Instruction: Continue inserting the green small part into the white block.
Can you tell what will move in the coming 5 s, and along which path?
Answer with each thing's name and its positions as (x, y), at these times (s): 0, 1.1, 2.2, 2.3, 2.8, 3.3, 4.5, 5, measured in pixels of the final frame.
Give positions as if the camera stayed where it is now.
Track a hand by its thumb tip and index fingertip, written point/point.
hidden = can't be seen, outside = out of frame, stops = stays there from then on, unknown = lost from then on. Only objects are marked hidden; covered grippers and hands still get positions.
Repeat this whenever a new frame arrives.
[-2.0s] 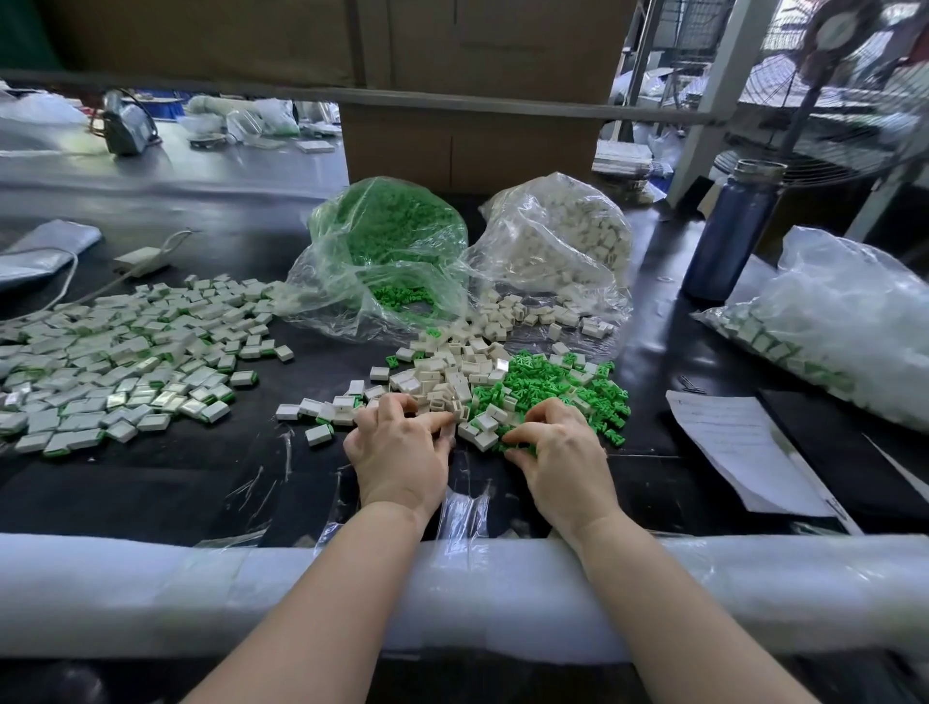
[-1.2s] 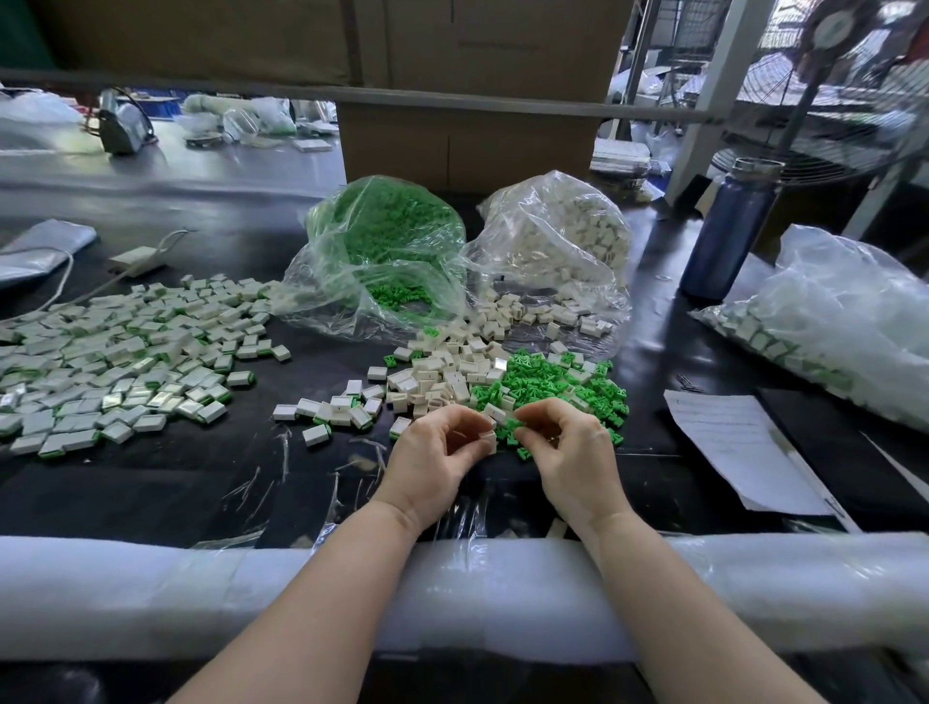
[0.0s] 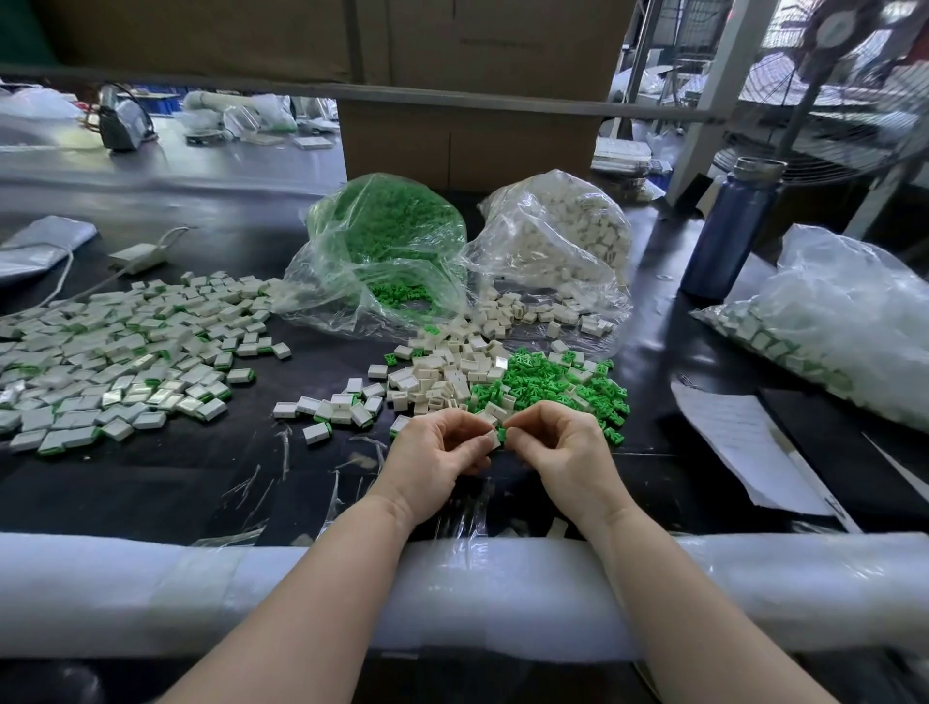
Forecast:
white plastic block: (491, 438) (493, 459) (494, 445) (494, 447) (496, 448) (487, 442) hidden hidden
left hand: (497, 440)/(499, 432) (495, 456)/(507, 452) (496, 441)/(502, 439) (496, 446)/(502, 443) (500, 447)/(506, 444) (490, 447)/(504, 444) (509, 457)/(517, 448) (508, 462)/(518, 457)
right hand: (503, 433)/(503, 432) (498, 457)/(500, 449) (499, 434)/(504, 444) (498, 437)/(504, 447) (496, 439)/(502, 449) (491, 434)/(497, 444) (488, 435)/(478, 450) (492, 438)/(483, 457)

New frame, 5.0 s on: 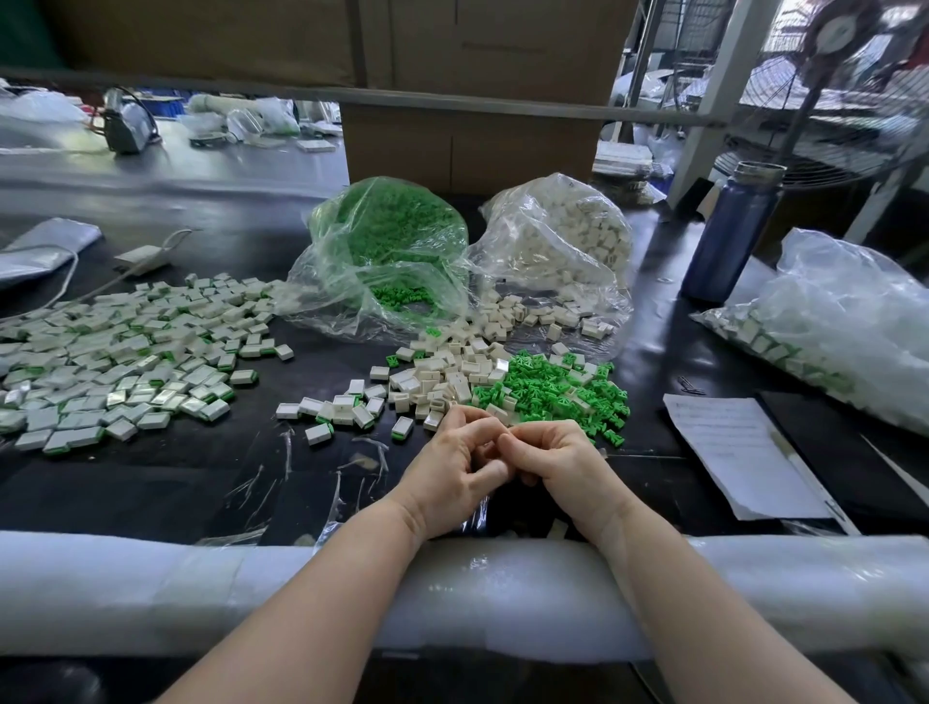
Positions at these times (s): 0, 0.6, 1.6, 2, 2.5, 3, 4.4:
left hand: (509, 463)/(518, 458) (509, 464)/(515, 462) (507, 466)/(514, 459) (509, 466)/(511, 463) (510, 468)/(513, 462) (511, 465)/(515, 462) (510, 442)/(515, 435)
right hand: (493, 439)/(484, 458) (493, 440)/(480, 456) (494, 441)/(483, 458) (493, 439)/(483, 456) (494, 442)/(485, 459) (492, 440)/(484, 458) (504, 411)/(481, 435)

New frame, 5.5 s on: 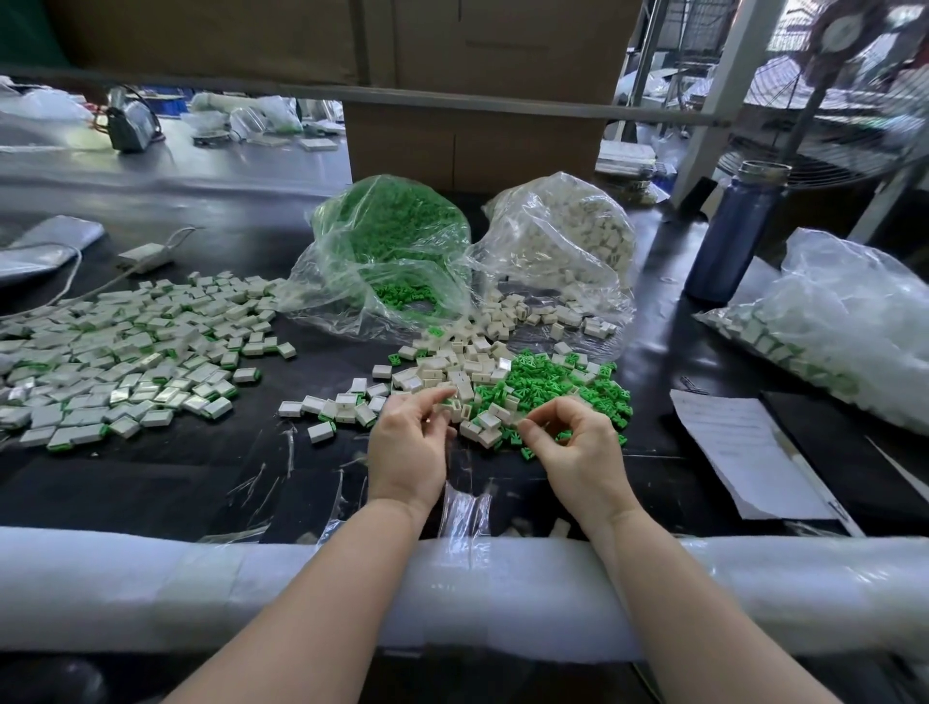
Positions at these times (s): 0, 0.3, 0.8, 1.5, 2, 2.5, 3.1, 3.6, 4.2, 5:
white plastic block: (434, 412) hidden hidden hidden hidden hidden (386, 414) stops
white plastic block: hidden hidden hidden hidden hidden (467, 437) (496, 448) (498, 439) (500, 440) (501, 451)
left hand: (442, 404)/(454, 376) (421, 411)/(405, 386) (440, 418)/(434, 391) (467, 427)/(465, 421) (465, 423)/(458, 416) (468, 425)/(462, 424) (498, 441)/(503, 438) (503, 437)/(503, 435) (506, 443)/(508, 441) (500, 448)/(510, 445)
right hand: (515, 419)/(523, 429) (532, 416)/(537, 425) (549, 443)/(527, 432) (518, 426)/(517, 428) (510, 433)/(518, 431) (524, 419)/(516, 412) (526, 424)/(509, 425) (528, 416)/(513, 413) (507, 433)/(513, 428) (505, 449)/(512, 438)

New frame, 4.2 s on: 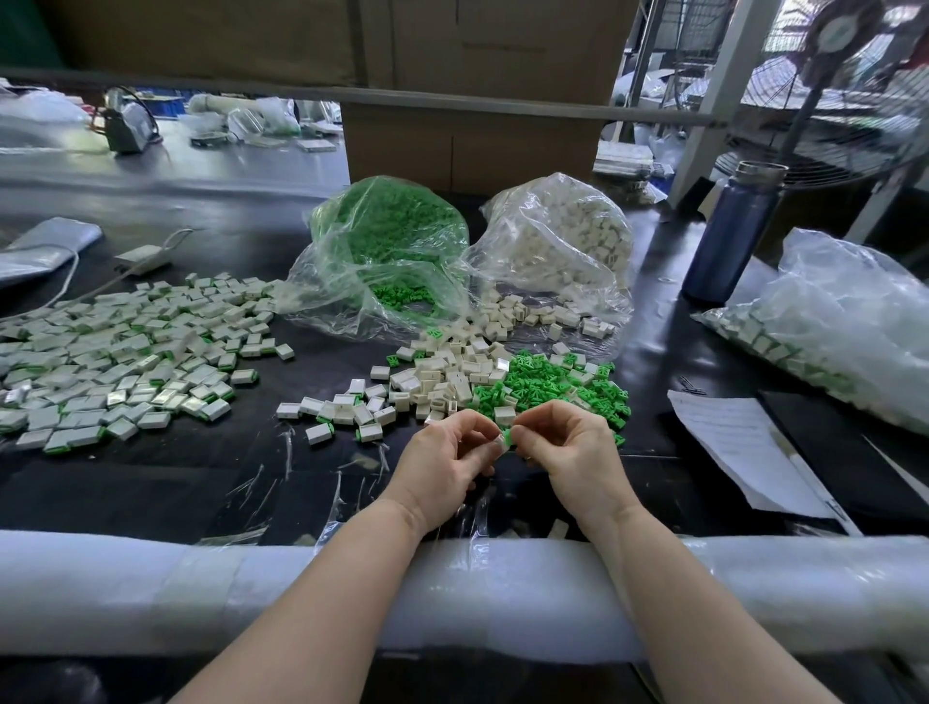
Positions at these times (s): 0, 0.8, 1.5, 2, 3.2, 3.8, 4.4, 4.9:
white plastic block: (498, 441) (499, 452) (501, 471) (494, 441) hidden (491, 435) (500, 444) (499, 442)
small green insert: (507, 437) (505, 440) (507, 441) (510, 441) (504, 456) (502, 433) stops
left hand: (504, 444)/(506, 442) (499, 448)/(509, 446) (506, 463)/(511, 462) (506, 446)/(509, 433) (502, 453)/(505, 460) (505, 442)/(508, 426) (502, 442)/(508, 440) (500, 453)/(504, 460)
right hand: (505, 434)/(511, 429) (503, 450)/(510, 439) (499, 467)/(508, 453) (506, 429)/(508, 434) (499, 450)/(508, 460) (503, 435)/(503, 431) (502, 434)/(509, 446) (499, 447)/(508, 459)

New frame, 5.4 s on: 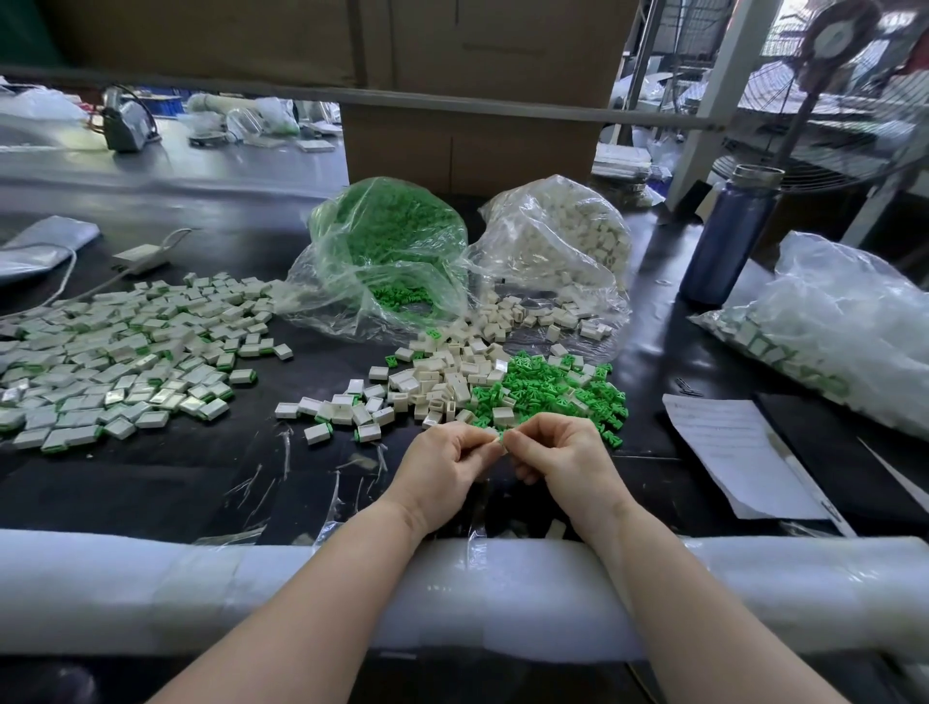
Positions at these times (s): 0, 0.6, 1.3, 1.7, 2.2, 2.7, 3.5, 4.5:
left hand: (501, 444)/(506, 441) (501, 444)/(512, 435) (507, 453)/(517, 443) (506, 462)/(517, 459) (516, 468)/(522, 466) (510, 444)/(513, 437) (503, 439)/(504, 419) (509, 449)/(500, 438)
right hand: (499, 436)/(503, 448) (497, 421)/(491, 423) (490, 438)/(485, 444) (489, 442)/(482, 455) (490, 445)/(483, 458) (504, 415)/(485, 439) (503, 430)/(496, 434) (502, 437)/(494, 443)

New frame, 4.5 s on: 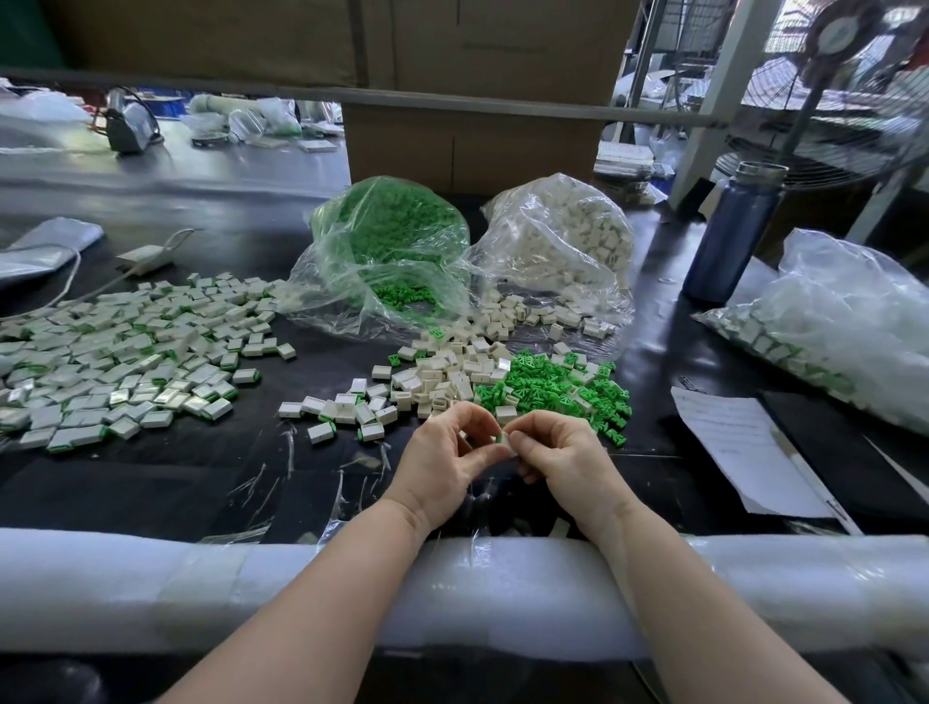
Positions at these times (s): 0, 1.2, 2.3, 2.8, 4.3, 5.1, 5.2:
white plastic block: (502, 438) (507, 439) hidden (340, 426) stops
small green insert: (498, 437) hidden hidden (342, 436) stops
white plastic block: hidden hidden (458, 434) (458, 434) (480, 428) (489, 433) (490, 433)
left hand: (513, 448)/(503, 437) (501, 435)/(498, 437) (397, 413)/(366, 387) (462, 420)/(450, 406) (488, 434)/(493, 419) (492, 432)/(495, 425) (497, 435)/(494, 428)
right hand: (505, 436)/(497, 441) (508, 429)/(503, 426) (547, 425)/(543, 428) (523, 430)/(530, 429) (504, 439)/(514, 433) stops

